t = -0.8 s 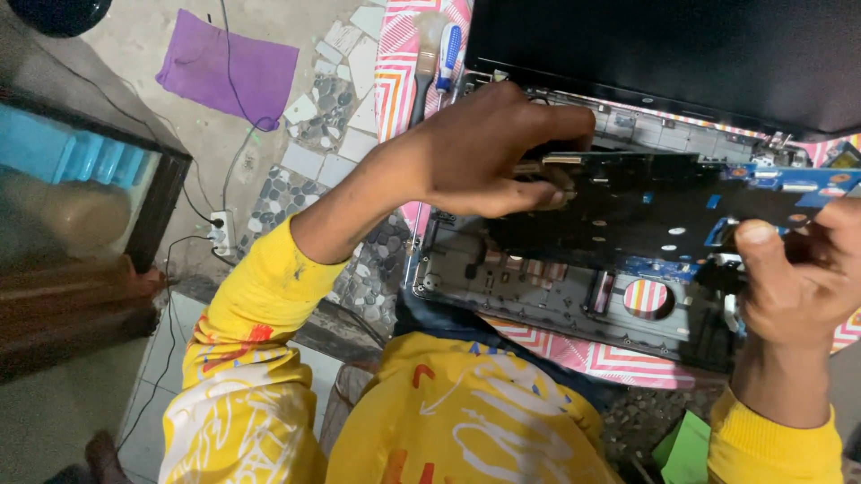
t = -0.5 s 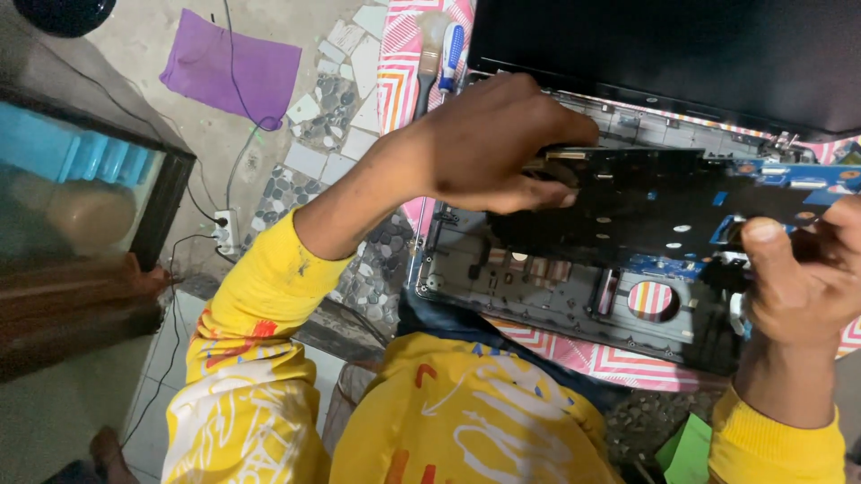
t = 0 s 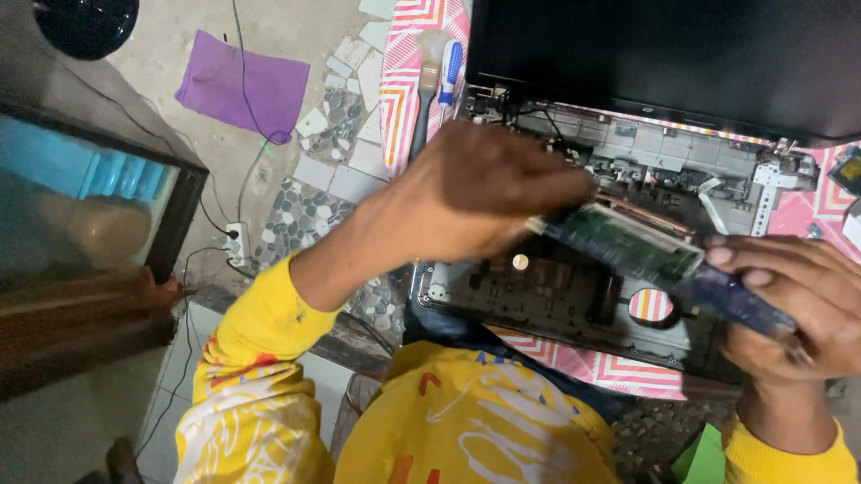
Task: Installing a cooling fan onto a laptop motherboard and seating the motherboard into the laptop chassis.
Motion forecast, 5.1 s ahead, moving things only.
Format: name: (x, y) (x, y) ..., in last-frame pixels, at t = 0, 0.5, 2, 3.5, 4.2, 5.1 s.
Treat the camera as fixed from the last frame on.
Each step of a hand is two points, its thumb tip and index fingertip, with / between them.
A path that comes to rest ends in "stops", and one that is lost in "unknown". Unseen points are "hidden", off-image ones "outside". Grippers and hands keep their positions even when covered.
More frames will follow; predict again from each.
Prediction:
blue laptop motherboard with cooling fan: (639, 249) (558, 247) (529, 264) (529, 293) (549, 300) (565, 299)
left hand: (522, 180)/(534, 201) (487, 266)/(487, 266) (436, 286)/(430, 257) (450, 291)/(440, 258) (471, 302)/(470, 271) (491, 272)/(477, 229)
right hand: (730, 277)/(747, 289) (620, 313)/(620, 321) (575, 351)/(566, 340) (624, 301)/(613, 282) (650, 316)/(643, 299) (657, 316)/(645, 300)

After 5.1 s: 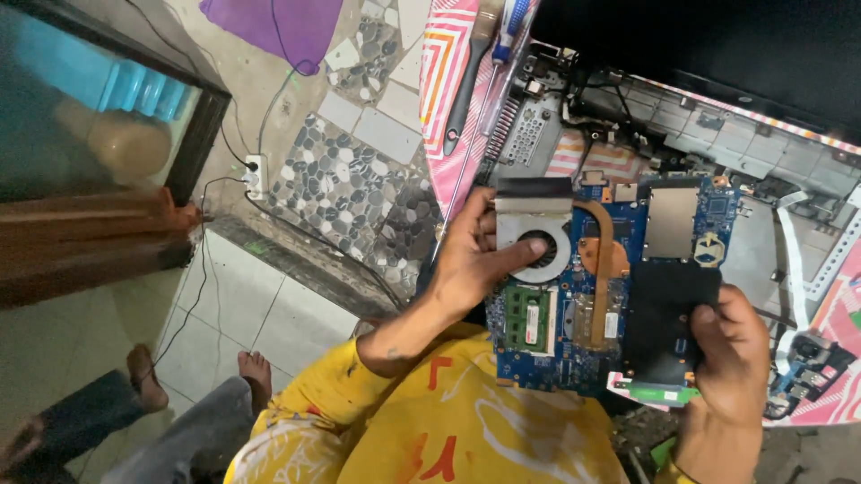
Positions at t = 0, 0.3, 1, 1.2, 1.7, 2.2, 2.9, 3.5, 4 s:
blue laptop motherboard with cooling fan: (608, 286) (613, 308) (610, 308) (612, 303) (633, 272) (635, 271) (632, 260) (652, 254) (684, 249)
left hand: (536, 252)/(526, 200) (543, 287)/(540, 241) (542, 304)/(547, 289) (541, 300)/(545, 287) (551, 280)/(552, 269) (559, 286)/(557, 289) (552, 270)/(564, 262) (562, 258)/(556, 233) (587, 239)/(499, 136)
right hand: (700, 314)/(691, 294) (723, 326)/(705, 307) (732, 309)/(708, 294) (744, 308)/(731, 281) (737, 340)/(731, 298) (725, 326)/(709, 285) (720, 324)/(718, 292) (661, 342)/(675, 303) (680, 331)/(671, 348)

